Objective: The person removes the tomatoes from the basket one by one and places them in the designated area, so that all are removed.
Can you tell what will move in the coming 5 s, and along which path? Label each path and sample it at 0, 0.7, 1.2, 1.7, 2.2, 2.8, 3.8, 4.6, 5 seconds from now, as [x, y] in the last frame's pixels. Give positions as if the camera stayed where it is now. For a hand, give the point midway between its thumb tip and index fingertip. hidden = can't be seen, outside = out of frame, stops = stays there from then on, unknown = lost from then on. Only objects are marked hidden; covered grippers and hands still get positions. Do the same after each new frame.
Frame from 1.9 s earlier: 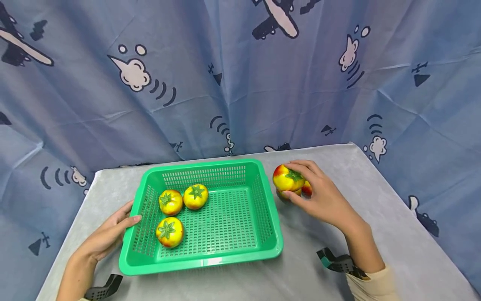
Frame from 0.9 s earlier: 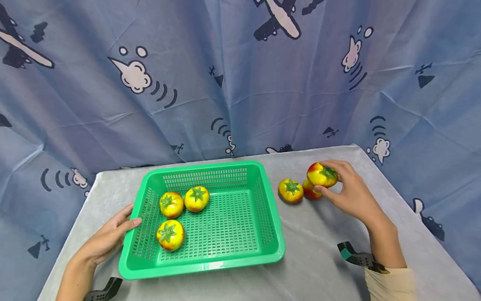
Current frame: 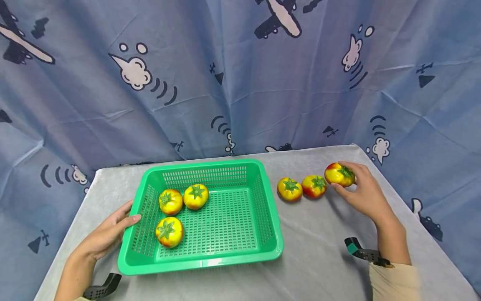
yellow-red tomato: [340, 175] [340, 183] [338, 186] [337, 186] [337, 186] [338, 187] hidden [337, 186] [337, 186]
right hand: [342, 175] [342, 181] [339, 185] [339, 185] [339, 185] [337, 182] [311, 178] [271, 177] [244, 185]

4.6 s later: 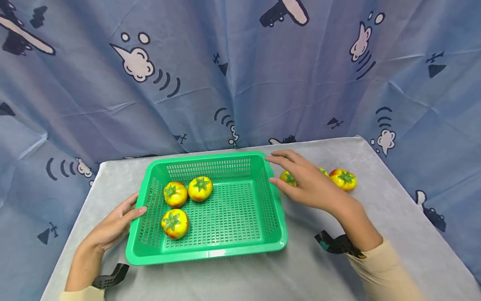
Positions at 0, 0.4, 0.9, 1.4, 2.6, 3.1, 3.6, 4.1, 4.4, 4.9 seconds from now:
yellow-red tomato: [175, 223] [175, 223] [175, 223] [175, 223] [172, 224] [172, 224] [173, 225] [178, 226] [184, 220] [198, 214]
right hand: [276, 170] [249, 178] [225, 187] [205, 202] [177, 227] [178, 226] [180, 228] [185, 229] [189, 224] [203, 216]

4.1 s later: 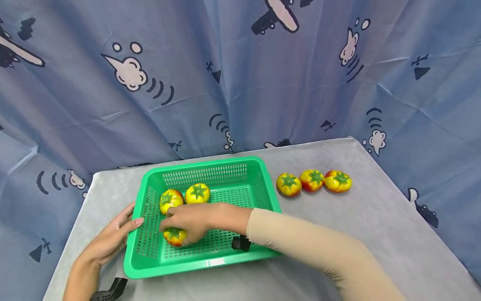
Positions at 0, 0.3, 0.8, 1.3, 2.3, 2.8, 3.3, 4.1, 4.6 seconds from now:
yellow-red tomato: [176, 234] [182, 228] [197, 221] [217, 210] [249, 197] [272, 193] [291, 189] [297, 201] [296, 204]
right hand: [183, 237] [188, 231] [201, 223] [220, 213] [254, 200] [277, 194] [299, 188] [301, 203] [300, 207]

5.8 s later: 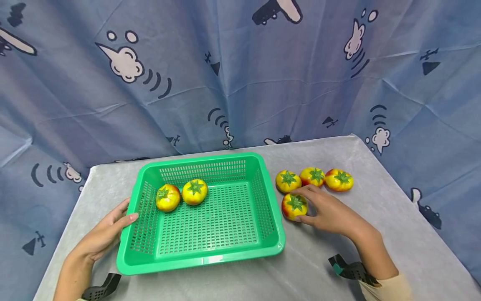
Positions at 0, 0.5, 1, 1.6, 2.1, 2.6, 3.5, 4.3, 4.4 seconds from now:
right hand: [300, 206] [302, 202] [295, 188] [278, 184] [257, 182] [235, 182] [209, 187] [201, 189] [201, 189]

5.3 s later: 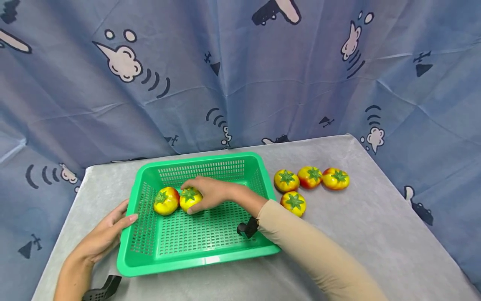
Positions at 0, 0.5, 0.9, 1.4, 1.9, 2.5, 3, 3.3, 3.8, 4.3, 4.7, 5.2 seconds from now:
yellow-red tomato: [191, 199] [191, 198] [196, 201] [208, 197] [217, 193] [225, 197] [242, 198] [251, 197] [267, 193] [287, 192] [302, 194] [315, 195]
right hand: [193, 200] [195, 197] [201, 201] [210, 197] [221, 192] [232, 195] [247, 196] [259, 194] [274, 190] [295, 188] [308, 189] [320, 192]

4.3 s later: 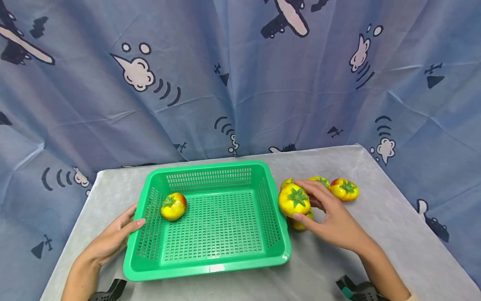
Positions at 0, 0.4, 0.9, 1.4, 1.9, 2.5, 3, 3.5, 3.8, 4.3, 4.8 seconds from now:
yellow-red tomato: [294, 201] [309, 203] [322, 205] [327, 206] [326, 209] stops
right hand: [302, 197] [315, 199] [328, 202] [333, 203] [332, 206] [331, 209] [330, 208] [330, 207] [331, 206] [336, 205] [336, 197]

